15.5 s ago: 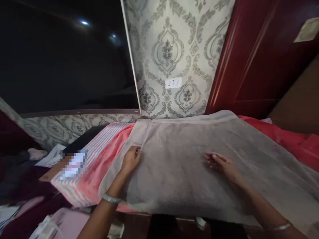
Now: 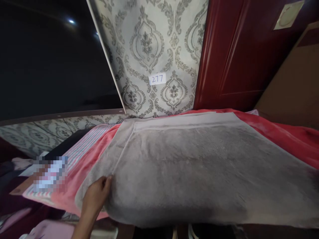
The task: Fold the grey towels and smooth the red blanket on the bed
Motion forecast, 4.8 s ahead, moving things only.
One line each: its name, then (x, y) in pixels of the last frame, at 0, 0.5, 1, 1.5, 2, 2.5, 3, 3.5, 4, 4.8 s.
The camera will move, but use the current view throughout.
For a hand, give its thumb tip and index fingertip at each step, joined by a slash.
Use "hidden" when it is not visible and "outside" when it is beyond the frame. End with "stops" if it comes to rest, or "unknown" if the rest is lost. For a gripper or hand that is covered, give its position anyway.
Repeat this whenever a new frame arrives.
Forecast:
grey towel: (194, 163) (195, 162) (187, 160) (183, 157) (178, 156) (183, 153) (183, 149) (187, 146) (188, 144) (192, 157)
left hand: (112, 176)/(110, 185) (121, 151)/(124, 154) (130, 135)/(128, 139) (131, 131)/(130, 133) (130, 129)/(128, 132) (162, 132)/(160, 126) (161, 134)/(159, 128) (160, 135)/(159, 129) (160, 135)/(159, 129) (146, 143)/(145, 137)

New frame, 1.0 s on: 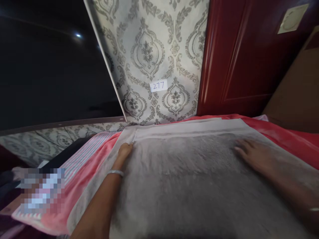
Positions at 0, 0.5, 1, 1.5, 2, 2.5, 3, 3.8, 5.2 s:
grey towel: (194, 173) (189, 170) (183, 168) (189, 164) (189, 160) (192, 156) (194, 155) (200, 173) (200, 173)
left hand: (132, 144)/(129, 149) (133, 140)/(132, 141) (131, 138)/(130, 140) (165, 141)/(163, 134) (164, 143)/(162, 136) (163, 144)/(162, 137) (164, 143)/(162, 137) (148, 153)/(148, 146) (124, 177)/(123, 167)

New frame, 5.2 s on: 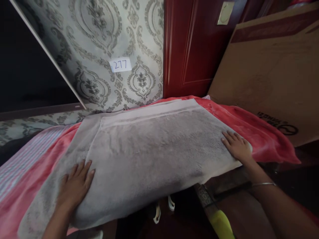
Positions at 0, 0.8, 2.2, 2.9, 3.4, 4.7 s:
left hand: (89, 170)/(88, 161) (161, 150)/(157, 140) (102, 136)/(99, 135) (200, 138)/(196, 130) (154, 146)/(152, 137) (124, 150)/(123, 141)
right hand: (224, 139)/(223, 133) (172, 140)/(170, 132) (169, 134)/(168, 127) (209, 130)/(207, 125) (209, 130)/(207, 125) (198, 120)/(198, 115)

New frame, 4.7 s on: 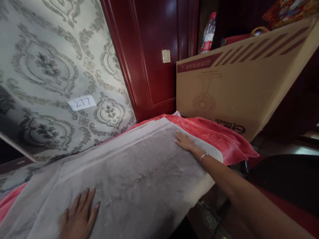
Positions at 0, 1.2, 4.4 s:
grey towel: (137, 176) (137, 176) (141, 183)
left hand: (94, 205)/(94, 191) (98, 203)/(96, 191) outside
right hand: (174, 139)/(173, 133) outside/(133, 237) (192, 142)/(195, 135)

